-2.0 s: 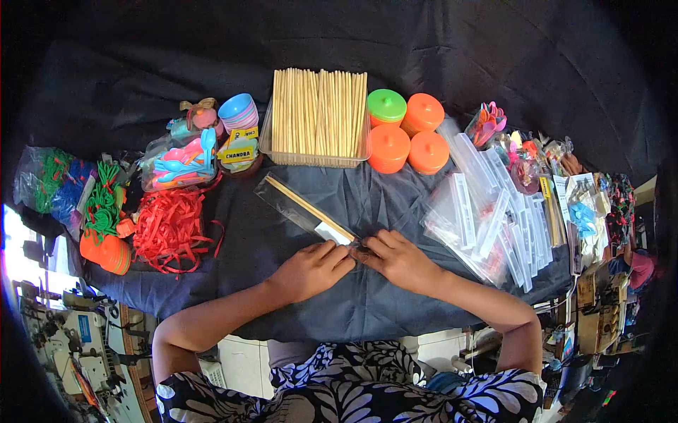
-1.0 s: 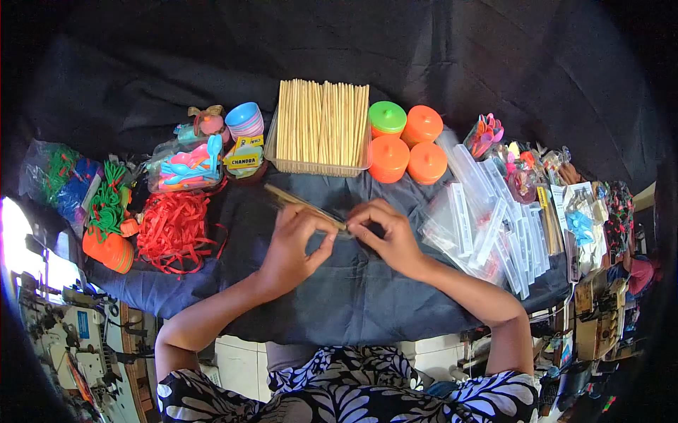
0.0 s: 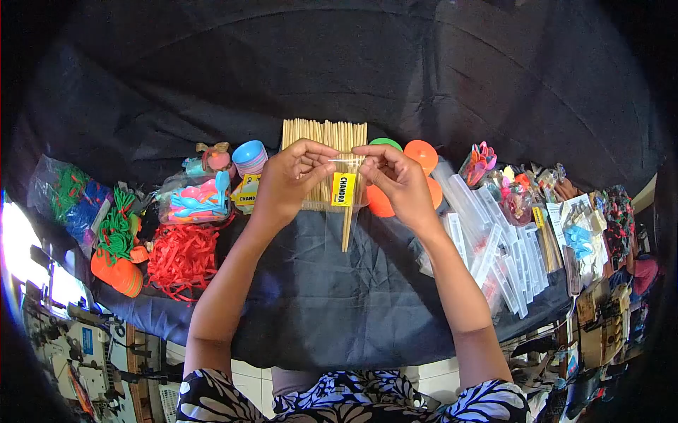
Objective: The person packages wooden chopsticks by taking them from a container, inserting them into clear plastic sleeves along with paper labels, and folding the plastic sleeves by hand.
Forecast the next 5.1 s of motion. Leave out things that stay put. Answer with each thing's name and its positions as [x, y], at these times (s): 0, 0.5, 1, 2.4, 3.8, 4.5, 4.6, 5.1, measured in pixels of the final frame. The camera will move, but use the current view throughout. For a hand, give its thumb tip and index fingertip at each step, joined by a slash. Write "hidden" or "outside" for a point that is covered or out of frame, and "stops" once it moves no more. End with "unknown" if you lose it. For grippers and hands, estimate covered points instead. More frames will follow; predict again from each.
clear sleeve packed with chopsticks and yellow label: [346, 203] [348, 198] [425, 200] [551, 232] [545, 240] stops
clear plastic sleeve: hidden hidden hidden hidden hidden [467, 224] [444, 226] [307, 243]
left hand: [332, 166]/[334, 154] [338, 170]/[334, 164] [347, 163]/[347, 152] [337, 273]/[341, 267] unknown
right hand: [361, 167]/[356, 157] [359, 169]/[358, 161] [407, 155]/[418, 125] [529, 184]/[532, 178] [468, 211]/[469, 211] [472, 198]/[477, 196] [457, 203]/[461, 199] [362, 280]/[350, 259]

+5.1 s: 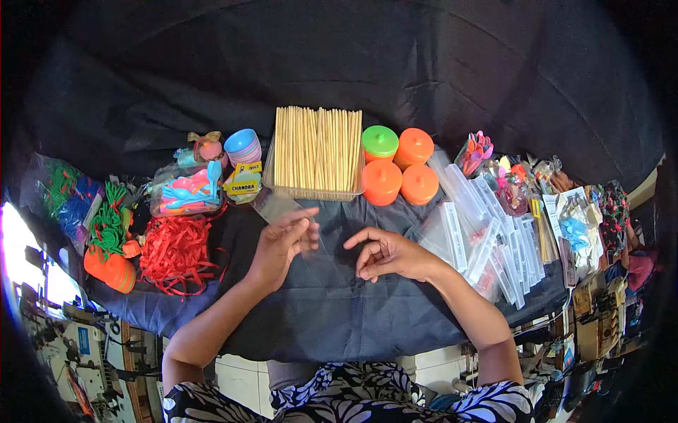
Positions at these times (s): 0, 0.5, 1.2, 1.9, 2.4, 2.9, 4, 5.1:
clear plastic sleeve: [302, 233] [302, 233] [319, 241] [307, 246] [304, 257] stops
wooden chopstick: hidden hidden hidden hidden hidden [354, 139] [320, 248] [321, 247]
left hand: [304, 223]/[316, 211] [296, 217]/[308, 204] [333, 254]/[334, 237] [320, 265]/[325, 248] [314, 264]/[318, 253] [319, 254]/[322, 244] [316, 238]/[323, 228] [311, 229]/[322, 220]
right hand: [359, 270]/[346, 249] [342, 274]/[342, 266] [349, 261]/[347, 268] [349, 270]/[359, 260] [354, 114]/[357, 103] [351, 110]/[355, 101] [336, 116]/[338, 104] [361, 288]/[356, 287]

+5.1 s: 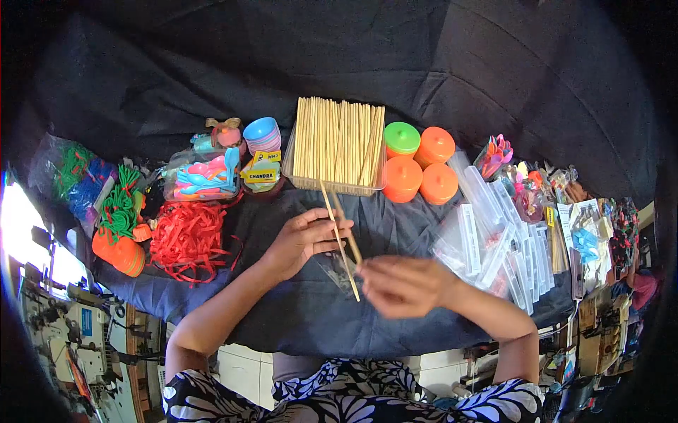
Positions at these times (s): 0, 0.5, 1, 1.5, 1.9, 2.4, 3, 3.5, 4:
clear plastic sleeve: [324, 257] [324, 257] [324, 257] [324, 257] [324, 257] [341, 250] [335, 248] stops
wooden chopstick: [339, 241] [334, 230] [344, 262] [333, 277] [366, 271] [414, 273] [410, 268] [408, 267] [396, 267]
wooden chopstick: [347, 231] [338, 230] [347, 263] [334, 279] [366, 274] [414, 277] [410, 272] [408, 270] [396, 270]
left hand: [330, 222]/[341, 214] [332, 224]/[338, 211] [348, 243]/[353, 231] [356, 270]/[352, 264] [352, 263]/[352, 256] [348, 266]/[362, 249] [345, 266]/[342, 255] [344, 261]/[340, 252] [346, 260]/[341, 253]
right hand: [378, 285]/[373, 284] [371, 303]/[360, 298] [387, 244]/[384, 212] [382, 253]/[373, 251] [407, 267]/[401, 266] [460, 274]/[454, 275] [457, 268]/[451, 270] [457, 266]/[449, 267] [445, 268]/[438, 267]

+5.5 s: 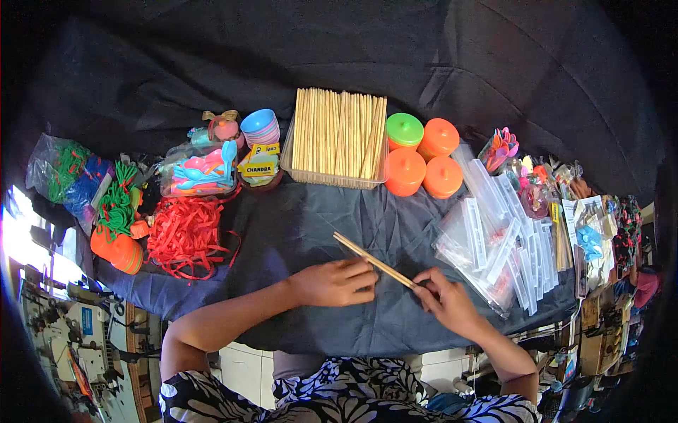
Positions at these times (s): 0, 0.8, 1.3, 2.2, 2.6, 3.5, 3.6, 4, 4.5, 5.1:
clear plastic sleeve: [337, 239] [334, 234] [332, 228] [311, 225] [314, 224] [316, 223] [318, 224] [327, 226] stops
wooden chopstick: [377, 263] [344, 242] [338, 235] [318, 227] [321, 224] [323, 223] [324, 224] [329, 226] stops
wooden chopstick: [379, 261] [347, 240] [341, 233] [321, 225] [324, 223] [326, 222] [328, 223] [332, 224] stops
yellow Chandra paper label: [258, 168] [258, 168] [258, 168] [258, 168] [258, 168] [278, 159] [316, 173] [381, 267] [374, 270] [368, 270]
left hand: [357, 288]/[362, 284] [350, 287]/[356, 281] [347, 285]/[354, 279] [348, 286]/[352, 280] [347, 290]/[351, 282] [347, 287]/[354, 279] [346, 288]/[355, 279] [345, 283]/[353, 278] [347, 282]/[356, 277] [350, 299]/[353, 293]
right hand: [415, 290]/[418, 283] [389, 278]/[387, 261] [377, 276]/[381, 264] [375, 268]/[376, 254] [287, 178]/[283, 166] [286, 157]/[290, 150] [323, 175]/[328, 171] [405, 275]/[395, 264] [391, 290]/[376, 271] [387, 288]/[388, 279]

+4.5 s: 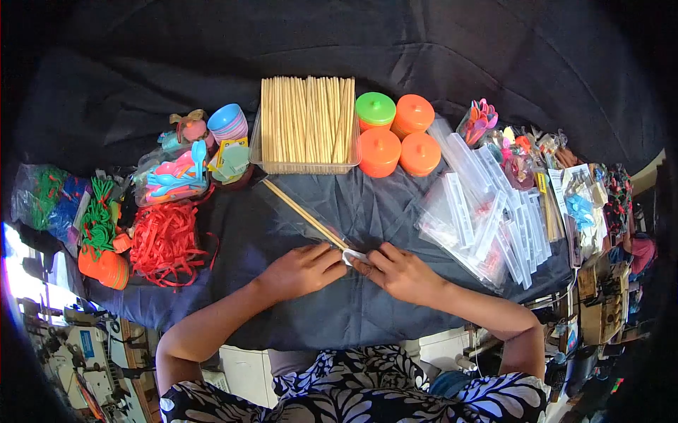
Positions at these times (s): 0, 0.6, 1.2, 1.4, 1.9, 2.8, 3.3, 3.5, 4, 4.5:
clear plastic sleeve: [302, 216] [305, 218] [300, 221] [301, 221] [301, 221] [296, 221] [295, 215] [295, 217] [306, 217] [344, 193]
wooden chopstick: [304, 215] [305, 214] [302, 216] [303, 216] [303, 216] [298, 218] [298, 216] [300, 217] [307, 216] [350, 210]
wooden chopstick: [307, 213] [308, 212] [305, 214] [306, 214] [306, 214] [301, 214] [301, 214] [301, 215] [309, 213] [356, 209]
yellow Chandra paper label: [355, 257] [349, 257] [344, 259] [342, 258] [328, 248] [316, 241] [314, 238] [316, 241] [323, 219] [336, 179]
left hand: [328, 273]/[337, 266] [334, 290]/[336, 283] [333, 303]/[339, 278] [334, 303]/[341, 278] [335, 304]/[341, 279] [333, 301]/[339, 278] [332, 283]/[338, 271] [324, 269]/[333, 255] [332, 259]/[334, 243] [334, 151]/[326, 147]
right hand: [375, 276]/[357, 258] [372, 274]/[371, 265] [375, 278]/[362, 268] [380, 279]/[361, 268] [371, 274]/[345, 263] [366, 270]/[340, 254] [349, 249]/[354, 240] [349, 252]/[356, 243] [356, 237]/[354, 233] [365, 139]/[362, 131]

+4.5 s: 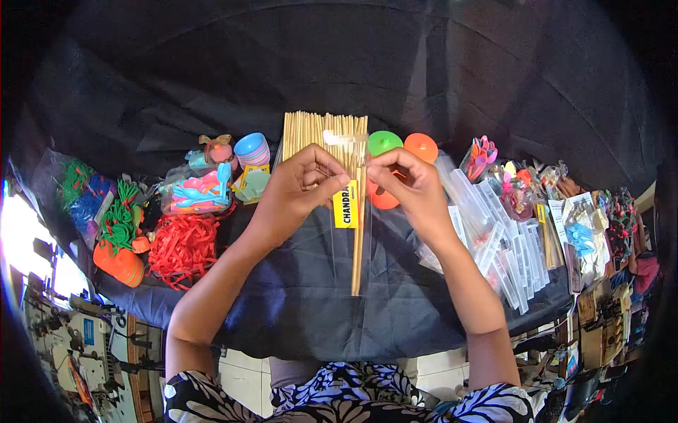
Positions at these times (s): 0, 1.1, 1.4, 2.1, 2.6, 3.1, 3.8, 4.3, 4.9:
clear plastic sleeve: [352, 217] [345, 198] [347, 202] [345, 219] [364, 218] [530, 209] [554, 237] [555, 233] [546, 234]
wooden chopstick: [356, 231] [345, 205] [347, 207] [345, 226] [366, 226] [532, 224] [556, 243] [552, 241] [547, 239]
wooden chopstick: [360, 231] [348, 205] [350, 207] [348, 226] [369, 227] [533, 224] [558, 244] [554, 242] [549, 239]
yellow Chandra paper label: [345, 205] [342, 197] [345, 197] [342, 201] [356, 203] [528, 186] hidden hidden [539, 214]
left hand: [345, 182]/[339, 179] [335, 173]/[334, 156] [333, 172]/[335, 161] [337, 174]/[327, 158] [342, 179]/[328, 155] [368, 215]/[370, 206] [338, 258]/[341, 254] stops
right hand: [370, 174]/[369, 167] [366, 176]/[360, 154] [368, 173]/[363, 160] [359, 177]/[361, 152] [363, 182]/[372, 152] [525, 169]/[530, 154] [536, 204]/[538, 194] [544, 194]/[545, 186] [450, 174]/[453, 172]

